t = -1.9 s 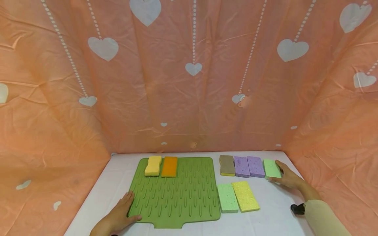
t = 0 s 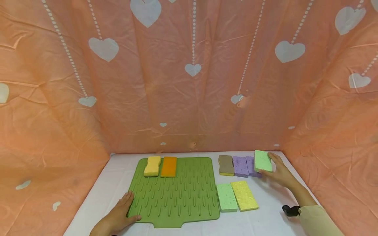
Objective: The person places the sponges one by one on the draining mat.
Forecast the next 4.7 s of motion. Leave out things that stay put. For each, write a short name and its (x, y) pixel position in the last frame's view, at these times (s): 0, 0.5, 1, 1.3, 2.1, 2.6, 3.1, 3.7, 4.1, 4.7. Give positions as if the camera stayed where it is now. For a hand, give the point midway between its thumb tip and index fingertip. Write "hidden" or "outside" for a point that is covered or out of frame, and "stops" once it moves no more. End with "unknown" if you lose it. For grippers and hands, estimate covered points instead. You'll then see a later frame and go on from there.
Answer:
light green sponge: (263, 161) (247, 159) (234, 159) (228, 160) (210, 161) (199, 162) (194, 163) (188, 165) stops
right hand: (262, 163) (246, 161) (233, 161) (228, 161) (208, 162) (198, 163) (191, 163) (186, 165) stops

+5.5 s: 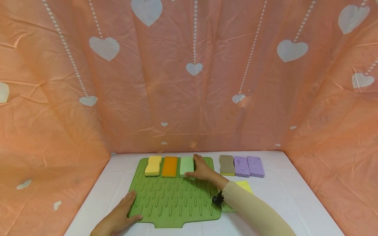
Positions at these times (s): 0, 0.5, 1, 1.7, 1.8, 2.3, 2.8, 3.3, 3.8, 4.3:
right hand: (187, 164) (192, 160) (198, 160) (209, 161) (212, 162) (223, 163) (234, 165) (243, 164) (251, 163) (253, 164)

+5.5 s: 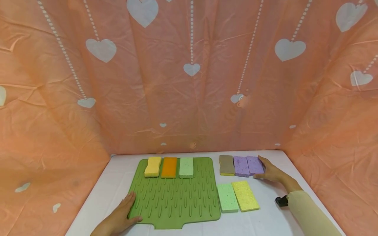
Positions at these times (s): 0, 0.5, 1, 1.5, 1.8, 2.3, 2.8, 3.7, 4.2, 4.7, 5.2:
purple sponge: (255, 165) (257, 166) (259, 164) (255, 161) (250, 161) (241, 160) (233, 160) (218, 163) (212, 164) (208, 165) (206, 166)
right hand: (254, 167) (256, 167) (259, 166) (254, 163) (250, 162) (240, 161) (233, 160) (217, 163) (211, 163) (207, 164) (204, 165)

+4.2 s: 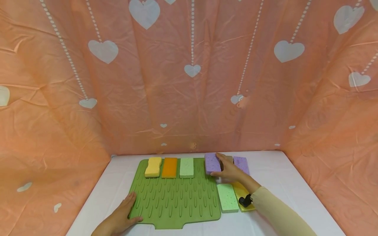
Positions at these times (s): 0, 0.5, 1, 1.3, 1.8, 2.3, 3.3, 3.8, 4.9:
purple sponge: (213, 164) (208, 165) (206, 166) stops
right hand: (212, 163) (207, 164) (205, 165) (204, 166) (204, 166) (204, 167) (213, 167) (221, 170) (236, 182)

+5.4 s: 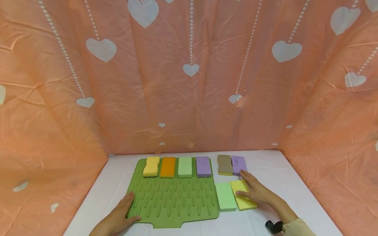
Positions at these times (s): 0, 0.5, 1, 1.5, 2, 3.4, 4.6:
flat yellow sponge: (243, 196) (243, 196) (243, 196) (243, 195) (243, 195) (229, 183) (193, 185)
right hand: (236, 183) (236, 184) (238, 191) (241, 194) (244, 197) (232, 187) (196, 188)

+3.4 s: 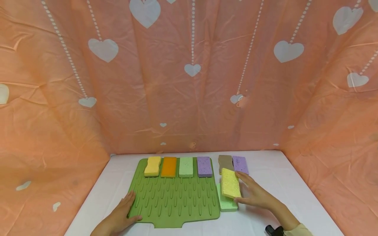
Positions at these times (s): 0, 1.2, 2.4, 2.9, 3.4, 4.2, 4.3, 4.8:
flat yellow sponge: (230, 184) (195, 186) (169, 188) (159, 191) (153, 192) (147, 195) stops
right hand: (233, 187) (197, 188) (171, 188) (161, 192) (154, 193) (149, 195) stops

